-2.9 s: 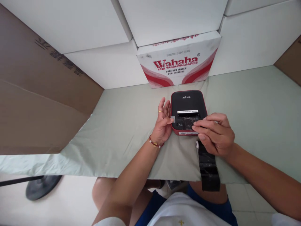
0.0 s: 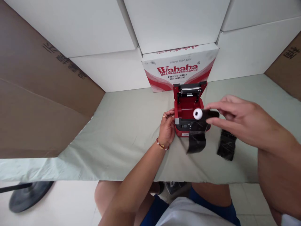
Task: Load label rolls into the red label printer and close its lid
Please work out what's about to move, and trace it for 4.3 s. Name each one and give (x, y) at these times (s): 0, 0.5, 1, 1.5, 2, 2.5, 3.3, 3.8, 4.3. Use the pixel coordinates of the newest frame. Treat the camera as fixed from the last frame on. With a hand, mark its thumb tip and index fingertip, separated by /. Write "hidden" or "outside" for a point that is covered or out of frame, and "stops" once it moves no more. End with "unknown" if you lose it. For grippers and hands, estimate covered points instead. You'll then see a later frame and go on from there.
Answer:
black roll with white core: (206, 114) (188, 107) (186, 111) (189, 112) (189, 112) (189, 112) (189, 112) (187, 112) hidden
left hand: (176, 116)/(172, 113) (170, 120)/(169, 113) (190, 132)/(192, 126) (192, 135)/(197, 129) (191, 135)/(197, 130) (173, 122)/(169, 112) (176, 116)/(168, 104) (174, 113)/(172, 109) (175, 114)/(174, 111)
right hand: (207, 119)/(201, 111) (191, 107)/(188, 102) (190, 107)/(186, 106) (199, 86)/(196, 81) (205, 118)/(194, 115) (200, 130)/(191, 123) (201, 132)/(193, 134) (193, 110)/(191, 111) unknown

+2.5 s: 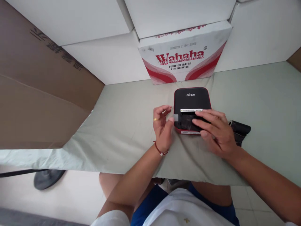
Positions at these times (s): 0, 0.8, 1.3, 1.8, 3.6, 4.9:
red and black label printer: (192, 111) (193, 114) (191, 118) (191, 117) (191, 115) (192, 113)
black roll with white core: (240, 128) (240, 128) (240, 128) (240, 128) (217, 121) (191, 107)
black roll with white core: (191, 107) (191, 107) (189, 106) hidden (203, 147) (203, 147)
left hand: (172, 118)/(168, 107) (176, 111)/(168, 98) (174, 108)/(173, 104) (176, 108)/(174, 106) (168, 108)/(169, 108) (191, 131)/(200, 124)
right hand: (202, 129)/(192, 120) (203, 131)/(193, 133) (196, 105)/(194, 106) unknown

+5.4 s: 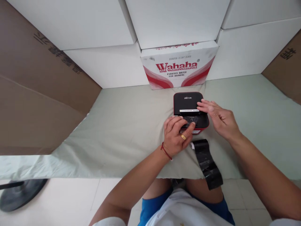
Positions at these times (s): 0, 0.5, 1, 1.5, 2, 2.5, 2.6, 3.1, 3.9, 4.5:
left hand: (190, 131)/(197, 125) (191, 132)/(196, 126) (189, 130)/(195, 122) (194, 128)/(187, 109) (175, 116)/(166, 100) (175, 117)/(166, 100) (175, 116)/(165, 99) (176, 116)/(171, 102) (175, 110)/(171, 105) (175, 109)/(172, 106)
right hand: (208, 106)/(195, 109) (208, 112)/(196, 110) (203, 120)/(194, 113) (200, 120)/(198, 105) (200, 128)/(192, 123) (202, 130)/(195, 127) (202, 129)/(195, 127) (201, 128)/(195, 128) (184, 109)/(186, 108) (191, 105)/(188, 99)

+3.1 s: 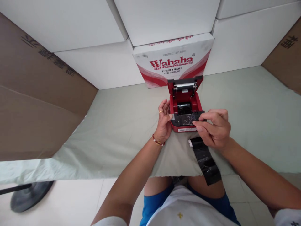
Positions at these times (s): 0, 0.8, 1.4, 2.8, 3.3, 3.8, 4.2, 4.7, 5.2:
black roll with white core: (184, 107) (182, 108) (184, 104) (231, 131) stops
black roll with white core: (197, 143) (197, 143) (197, 143) (206, 146) (185, 104) (184, 102) (185, 102) (182, 103) (182, 100)
left hand: (172, 114)/(167, 101) (171, 108)/(167, 104) (171, 108)/(168, 105) (171, 107)/(170, 108) (183, 135)/(179, 119) (185, 130)/(191, 121) (184, 130)/(192, 123) (183, 131)/(192, 123) (184, 133)/(181, 125)
right hand: (197, 126)/(191, 126) (181, 107)/(183, 106) (187, 103)/(185, 97) (207, 150)/(199, 140) (188, 105)/(185, 98) (186, 102)/(184, 96) (193, 100)/(192, 101) (187, 99)/(186, 103) (187, 102)/(188, 100)

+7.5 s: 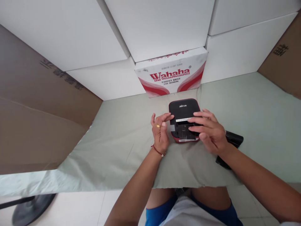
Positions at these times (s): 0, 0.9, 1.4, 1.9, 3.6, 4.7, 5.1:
black roll with white core: (235, 138) (235, 138) (235, 138) (235, 138) (235, 138) (193, 114) (186, 112)
black roll with white core: hidden hidden (183, 116) hidden (202, 148) (198, 150) (198, 150)
left hand: (164, 122)/(171, 115) (172, 123)/(165, 105) (170, 115)/(170, 111) (171, 116)/(169, 112) (173, 115)/(171, 112) (161, 121)/(164, 118) (191, 140)/(193, 132)
right hand: (200, 132)/(188, 129) (197, 139)/(189, 137) (190, 113)/(189, 118) unknown

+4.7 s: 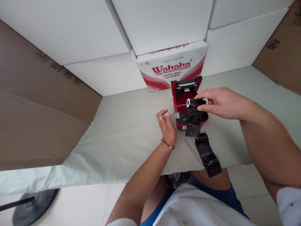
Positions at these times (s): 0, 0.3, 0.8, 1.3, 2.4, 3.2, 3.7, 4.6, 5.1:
black roll with white core: (196, 104) (187, 104) (186, 109) (186, 105) hidden hidden hidden (186, 107) (185, 106)
left hand: (166, 112)/(167, 110) (194, 127)/(196, 120) (193, 127)/(200, 117) (196, 127)/(200, 118) (194, 127)/(199, 118) (176, 114)/(173, 105) (178, 112)/(170, 93) (175, 106)/(174, 97) (176, 105)/(174, 99)
right hand: (198, 108)/(192, 104) (190, 104)/(187, 101) (187, 102)/(183, 100) unknown

